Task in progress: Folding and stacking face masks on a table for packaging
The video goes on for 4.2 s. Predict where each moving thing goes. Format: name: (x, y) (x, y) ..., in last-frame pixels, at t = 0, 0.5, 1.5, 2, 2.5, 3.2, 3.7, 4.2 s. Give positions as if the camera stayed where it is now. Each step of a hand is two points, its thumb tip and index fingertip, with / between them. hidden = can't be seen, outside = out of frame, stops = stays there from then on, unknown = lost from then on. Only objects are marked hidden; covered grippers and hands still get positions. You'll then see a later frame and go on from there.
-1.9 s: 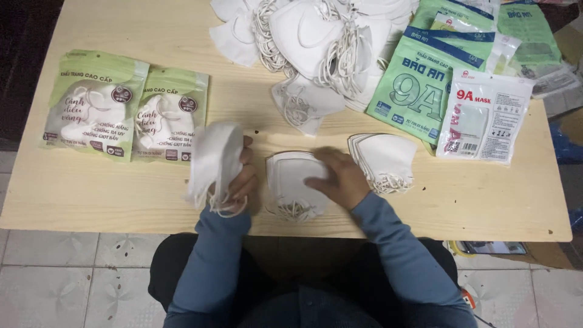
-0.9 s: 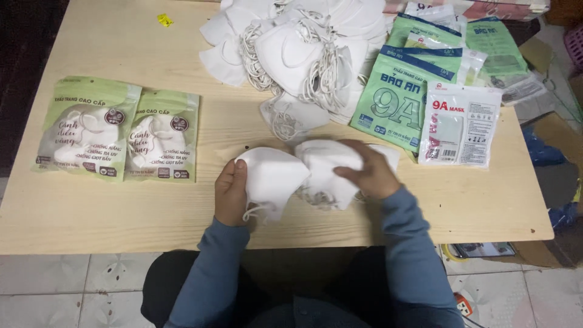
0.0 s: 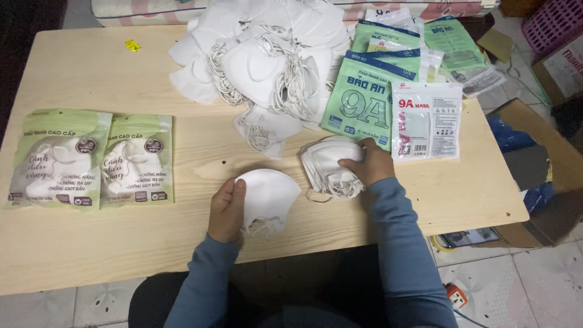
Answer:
stack of white folded masks: (267, 199) (284, 205) (285, 208) (283, 210) (285, 207) (275, 206) (284, 209) (284, 206)
stack of white folded masks: (333, 166) (318, 164) stops
white folded mask: hidden hidden hidden hidden (329, 163) (317, 189) (286, 207) hidden
left hand: (240, 179)/(252, 183) (263, 187)/(269, 186) (260, 187)/(275, 183) (264, 190)/(273, 186) (264, 189)/(273, 185) (258, 185)/(268, 182) (264, 191)/(272, 187) (258, 186)/(267, 184)
right hand: (339, 160)/(359, 145) (337, 161)/(347, 143) (296, 184)/(297, 179) (288, 189)/(290, 182) (331, 167)/(340, 139) (324, 169)/(325, 163) (286, 189)/(289, 184) (330, 170)/(340, 142)

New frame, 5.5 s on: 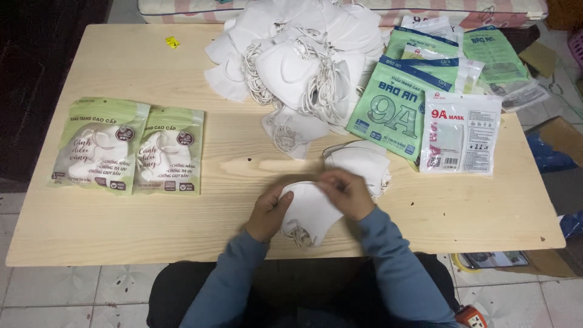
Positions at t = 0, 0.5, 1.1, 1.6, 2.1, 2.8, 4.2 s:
right hand: (314, 183)/(317, 175) (341, 165)/(360, 143) (365, 155)/(366, 151) (317, 186)/(319, 180) (339, 169)/(340, 165) (353, 177)/(369, 149) (359, 166)/(361, 149)

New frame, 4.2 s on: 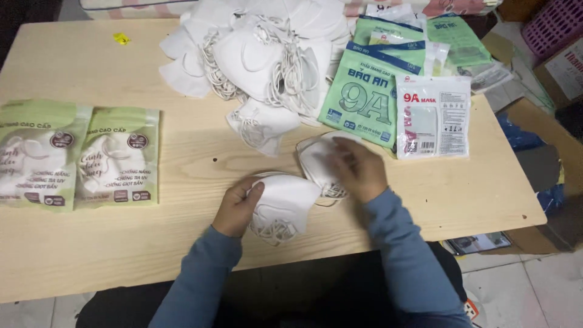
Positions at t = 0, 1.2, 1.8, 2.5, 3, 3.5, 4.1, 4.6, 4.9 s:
stack of white folded masks: (282, 204) (276, 204) (278, 203) (267, 201) (267, 197) (271, 195) stops
white folded mask: (324, 162) (309, 165) (281, 200) hidden hidden hidden hidden hidden hidden
left hand: (260, 182)/(267, 175) (254, 180)/(262, 175) (257, 183)/(262, 177) (252, 183)/(251, 169) (225, 174)/(250, 171) (234, 164)/(256, 159) (255, 185)/(257, 171) stops
right hand: (332, 157)/(332, 138) (332, 151)/(332, 144) (300, 171)/(296, 169) (287, 189)/(268, 173) (289, 201)/(292, 191) (274, 197)/(275, 179) (328, 158)/(342, 127) (334, 158)/(340, 130) (359, 131)/(363, 128)

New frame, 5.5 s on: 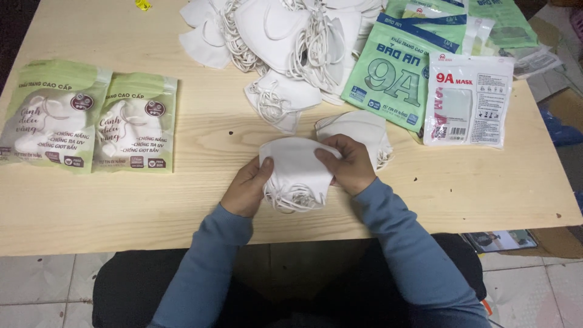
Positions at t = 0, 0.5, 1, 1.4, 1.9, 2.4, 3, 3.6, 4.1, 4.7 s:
stack of white folded masks: (296, 171) (294, 174) (287, 185) (284, 167) (291, 183) (284, 167) (296, 157) (278, 204) (279, 207) (280, 200)
left hand: (270, 156)/(283, 150) (277, 162)/(281, 149) (261, 153)/(253, 133) (240, 156)/(256, 134) (236, 149)/(251, 137) (267, 165)/(270, 148) (266, 162)/(245, 132) (254, 158)/(270, 153) (259, 154)/(283, 156) (253, 154)/(265, 162)
right hand: (317, 153)/(320, 150) (313, 153)/(315, 143) (306, 179)/(298, 163) (293, 190)/(304, 158) (292, 186)/(298, 160) (324, 163)/(307, 142) (308, 165)/(316, 151) (290, 206)/(286, 188) (290, 203)/(283, 185) (294, 183)/(285, 176)

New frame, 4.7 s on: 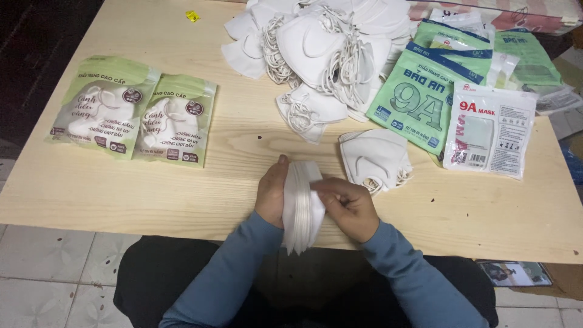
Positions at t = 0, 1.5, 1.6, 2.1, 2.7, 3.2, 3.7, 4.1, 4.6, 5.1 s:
stack of white folded masks: (302, 206) (301, 203) (301, 203) (302, 203) (302, 204) (303, 204) (302, 204) (301, 204) (305, 190) (308, 164)
left hand: (280, 160)/(290, 169) (280, 154)/(289, 170) (280, 155)/(290, 171) (281, 155)/(290, 169) (283, 155)/(291, 171) (283, 154)/(292, 170) (282, 157)/(288, 172) (282, 157)/(289, 168) (290, 171)/(257, 147) (306, 182)/(301, 165)
right hand: (318, 190)/(310, 183) (313, 199)/(309, 181) (308, 204)/(307, 181) (316, 197)/(309, 178) (314, 198)/(310, 179) (317, 192)/(310, 172) (312, 198)/(307, 176) (311, 198)/(307, 178) (318, 187)/(321, 159) (334, 180)/(335, 159)

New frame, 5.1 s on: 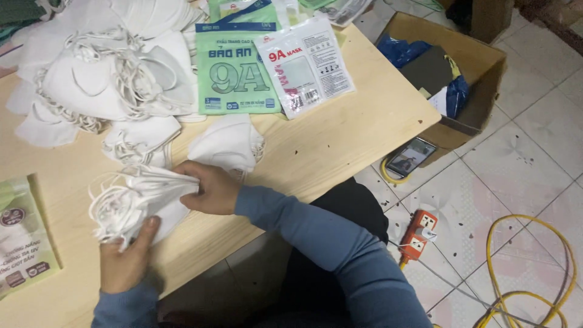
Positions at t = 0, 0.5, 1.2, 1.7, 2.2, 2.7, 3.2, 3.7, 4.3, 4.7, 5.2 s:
stack of white folded masks: (146, 200) (159, 203) (100, 211) (75, 212) (17, 243) (18, 245) (198, 208) (232, 126) (229, 123) (210, 147) (193, 190)
white 9A mask pouch: (305, 67) (305, 67) (305, 67) (305, 65) (152, 137) (154, 188) (141, 189) (159, 192) (47, 203) (125, 215) (121, 224)
left hand: (154, 219)/(144, 205) (168, 222)/(160, 214) (116, 225)/(122, 219) (104, 230)/(96, 211) (41, 266)/(53, 269) (45, 260)/(54, 251) (193, 232)/(190, 215) (113, 206)/(87, 202) outside (141, 225)/(142, 215) (158, 223)/(158, 220)
right hand: (185, 197)/(172, 179) (184, 204)/(170, 168) (253, 114)/(254, 90) (295, 108)/(293, 80) (182, 187)/(165, 175) (162, 238)/(155, 219) (192, 229)/(202, 192) (230, 136)/(239, 109) (233, 133)/(232, 106) (211, 156)/(215, 134) (200, 199)/(200, 181)

